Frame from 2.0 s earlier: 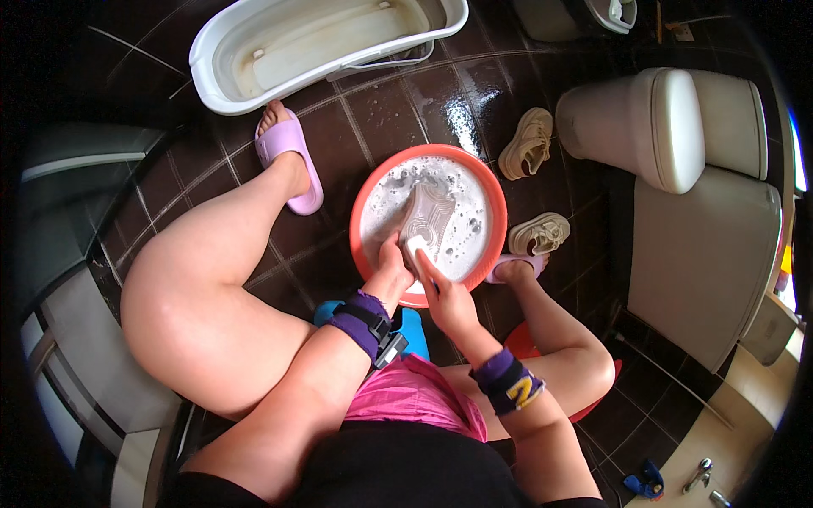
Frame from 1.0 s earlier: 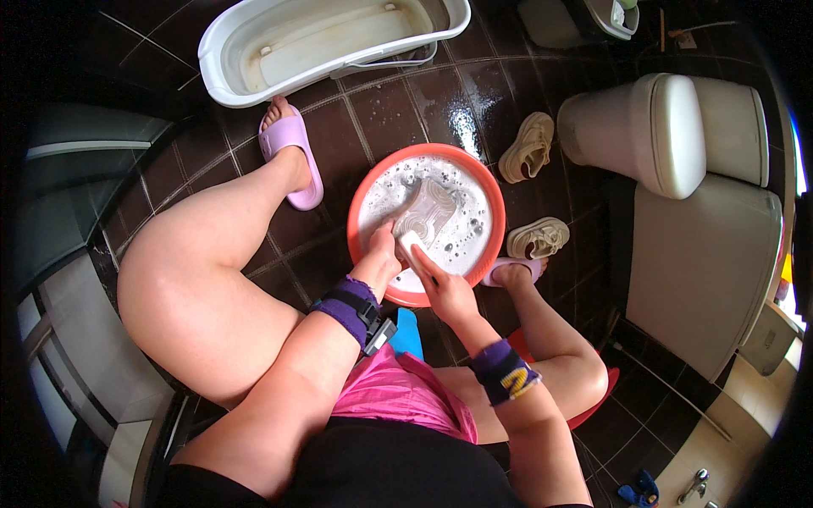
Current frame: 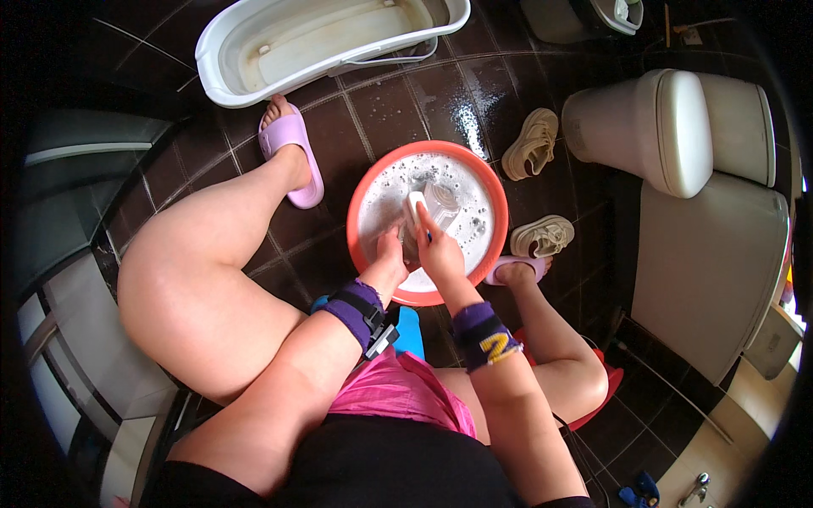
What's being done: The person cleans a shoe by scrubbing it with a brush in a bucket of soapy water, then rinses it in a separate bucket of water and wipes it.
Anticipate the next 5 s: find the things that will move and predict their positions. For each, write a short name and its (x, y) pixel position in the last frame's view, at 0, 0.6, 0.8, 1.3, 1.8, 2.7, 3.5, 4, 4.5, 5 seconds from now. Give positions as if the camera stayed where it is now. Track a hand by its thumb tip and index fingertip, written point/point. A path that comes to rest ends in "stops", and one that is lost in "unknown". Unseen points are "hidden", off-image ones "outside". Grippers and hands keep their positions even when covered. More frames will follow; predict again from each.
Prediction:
white sneaker with gray sole: (433, 212) (417, 205) (433, 207) (442, 200) (429, 192) (437, 193) (452, 200) (471, 214) (493, 247) (517, 249)
white scrub brush: (418, 210) (402, 218) (423, 212) (432, 203) (429, 174) (430, 176) (457, 190) (508, 228) (523, 241) (548, 249)
left hand: (396, 223)/(410, 224) (380, 219)/(390, 218) (398, 222)/(410, 222) (412, 199)/(410, 215) (405, 182)/(400, 196) (417, 184)/(407, 201) (433, 190)/(422, 204) (447, 204)/(433, 218) (485, 236)/(489, 242) (513, 244)/(500, 248)
right hand: (416, 237)/(417, 212) (399, 241)/(403, 217) (421, 234)/(425, 209) (432, 224)/(433, 202) (433, 196)/(433, 173) (435, 198)/(434, 174) (455, 211)/(458, 188) (497, 226)/(504, 216) (521, 257)/(524, 239) (542, 264)/(546, 247)

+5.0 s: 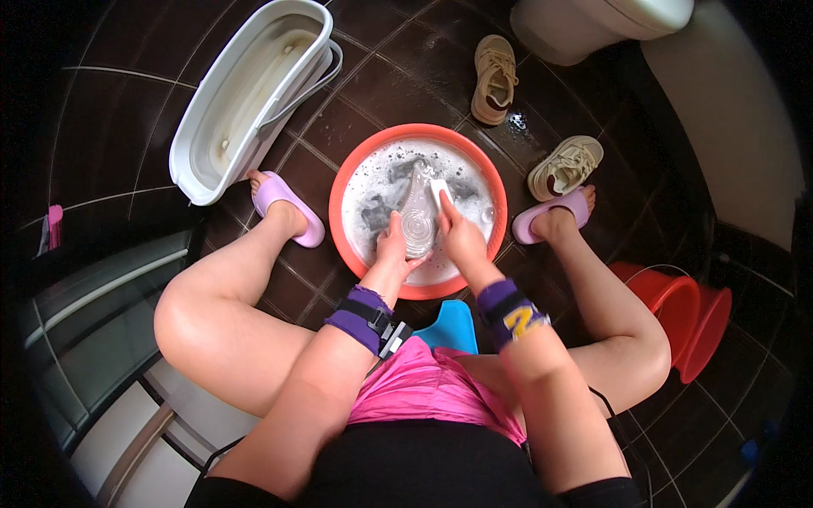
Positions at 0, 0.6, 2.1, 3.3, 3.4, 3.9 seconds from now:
white sneaker with gray sole: (418, 213) (461, 238) (389, 225) (425, 235) (428, 232) (429, 225)
white scrub brush: (441, 196) (502, 230) (365, 211) (418, 233) (424, 222) (451, 206)
left hand: (395, 211)/(404, 221) (452, 268)/(431, 260) (350, 194)/(367, 197) (394, 198)/(404, 199) (398, 197)/(407, 199) (411, 192)/(418, 194)
right hand: (440, 217)/(441, 194) (458, 239)/(513, 223) (372, 239)/(371, 213) (421, 260)/(422, 229) (427, 250)/(429, 220) (445, 232)/(449, 204)

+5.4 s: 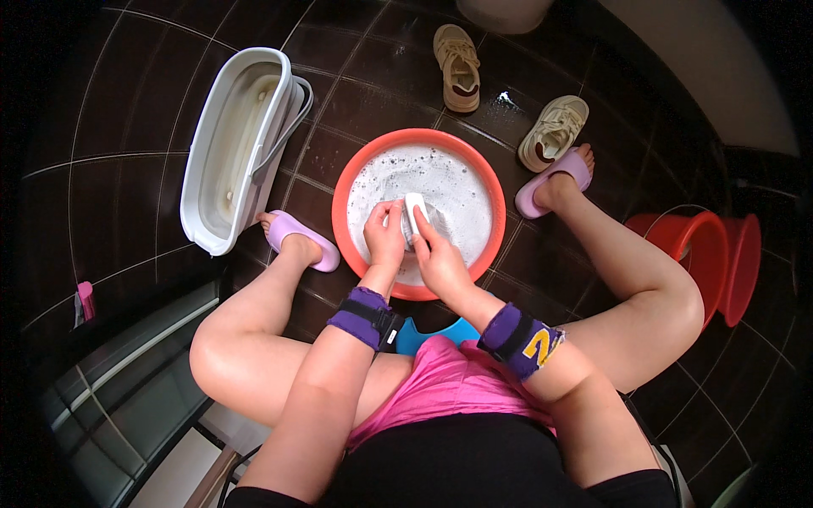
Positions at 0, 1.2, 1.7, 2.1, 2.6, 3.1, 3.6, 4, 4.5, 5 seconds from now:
white sneaker with gray sole: (414, 227) (421, 226) (415, 229) (422, 227) (407, 217) (387, 212) (388, 210) (397, 208) (402, 202) (408, 207)
white scrub brush: (417, 212) (442, 220) (436, 232) (445, 200) (394, 217) (388, 225) (398, 227) (374, 218) (368, 187) (415, 165)
left hand: (396, 204)/(403, 206) (393, 199)/(402, 200) (389, 201)/(400, 201) (385, 199)/(400, 201) (352, 191)/(382, 191) (332, 190)/(367, 185) (341, 188)/(370, 183) (344, 180)/(373, 177) (345, 181)/(367, 176) (370, 181)/(375, 180)
right hand: (423, 236)/(423, 208) (439, 242)/(442, 216) (440, 249)/(443, 222) (445, 217)/(448, 194) (411, 243)/(395, 219) (405, 246)/(387, 225) (409, 245)/(391, 223) (385, 236)/(373, 209) (372, 215)/(368, 188) (408, 192)/(409, 166)

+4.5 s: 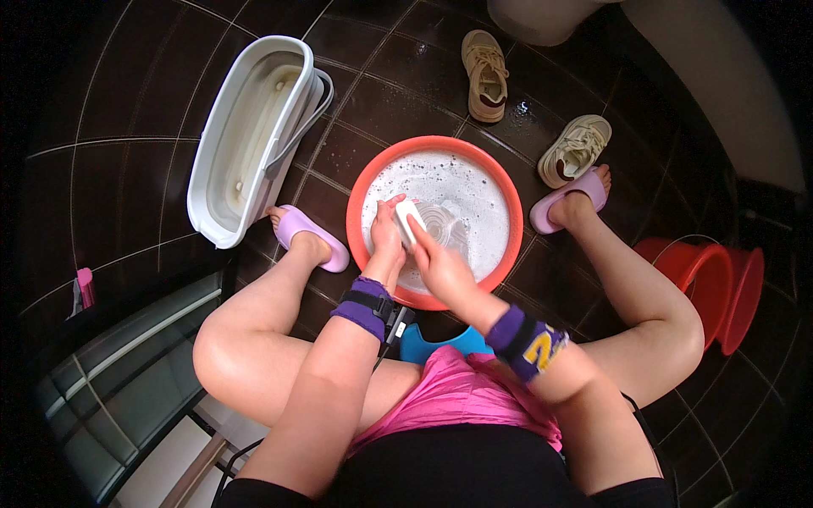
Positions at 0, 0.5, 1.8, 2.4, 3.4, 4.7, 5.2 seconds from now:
white sneaker with gray sole: (434, 230) (440, 234) (461, 235) (473, 251) (404, 284) (432, 241) (440, 237)
white scrub brush: (409, 218) (456, 198) (486, 212) (500, 221) (426, 278) (458, 251) (448, 263)
left hand: (377, 204)/(399, 199) (404, 206)/(407, 204) (440, 201)/(421, 203) (467, 235)/(444, 224) (417, 310)/(388, 274) (443, 280)/(424, 238) (450, 282)/(433, 241)
right hand: (412, 248)/(408, 218) (448, 226)/(449, 198) (483, 230)/(487, 208) (501, 232)/(502, 214) (426, 308)/(432, 276) (458, 277)/(463, 245) (460, 284)/(463, 250)

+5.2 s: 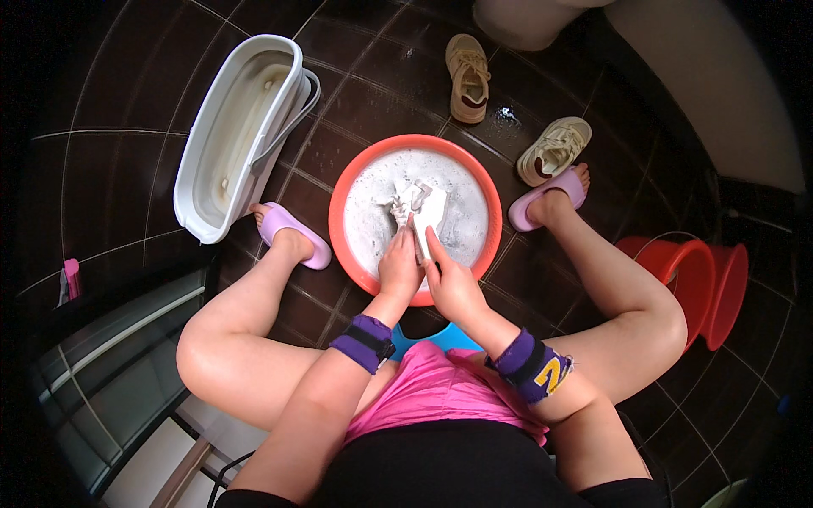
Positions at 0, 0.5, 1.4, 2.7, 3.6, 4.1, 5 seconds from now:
white sneaker with gray sole: (418, 212) (426, 212) (429, 236) (414, 219) (442, 217) (435, 216) (413, 189)
white scrub brush: (423, 232) (443, 210) (437, 234) (441, 230) (464, 200) (455, 201) (432, 157)
left hand: (428, 257)/(411, 215) (432, 252)/(405, 202) (436, 271)/(411, 224) (418, 260)/(409, 208) (421, 219)/(417, 204) (415, 213)/(417, 199) (397, 186)/(396, 172)
right hand: (435, 253)/(438, 220) (446, 242)/(452, 209) (449, 263)/(455, 229) (441, 261)/(445, 229) (459, 226)/(463, 200) (453, 225)/(457, 199) (434, 176)/(432, 156)

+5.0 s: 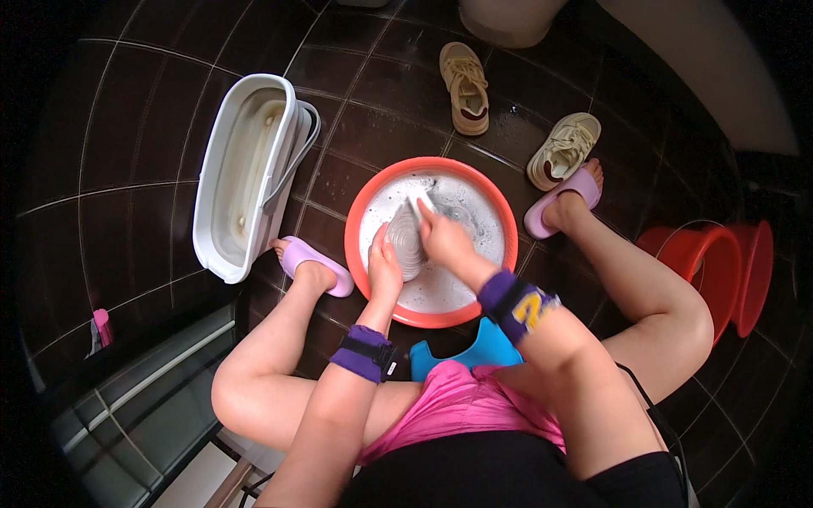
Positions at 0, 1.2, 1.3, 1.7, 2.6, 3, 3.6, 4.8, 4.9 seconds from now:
white sneaker with gray sole: (405, 237) (424, 252) (431, 254) (434, 253) (443, 240) (443, 234) (437, 229) (392, 244) (402, 252)
white scrub brush: (419, 203) (434, 276) (460, 245) (459, 249) (464, 219) (448, 222) (446, 190) (364, 262) (393, 220)
left hand: (388, 237)/(386, 221) (405, 258)/(392, 251) (413, 259)/(402, 254) (413, 255)/(415, 256) (412, 254)/(431, 255) (407, 251)/(425, 252) (399, 250)/(418, 250) (365, 265)/(383, 262) (372, 267)/(389, 267)
right hand: (423, 224)/(420, 202) (443, 304)/(439, 273) (458, 275)/(456, 246) (463, 279)/(461, 248) (459, 245)/(462, 217) (452, 245)/(453, 216) (436, 224)/(439, 197) (378, 286)/(371, 258) (395, 242)/(392, 218)

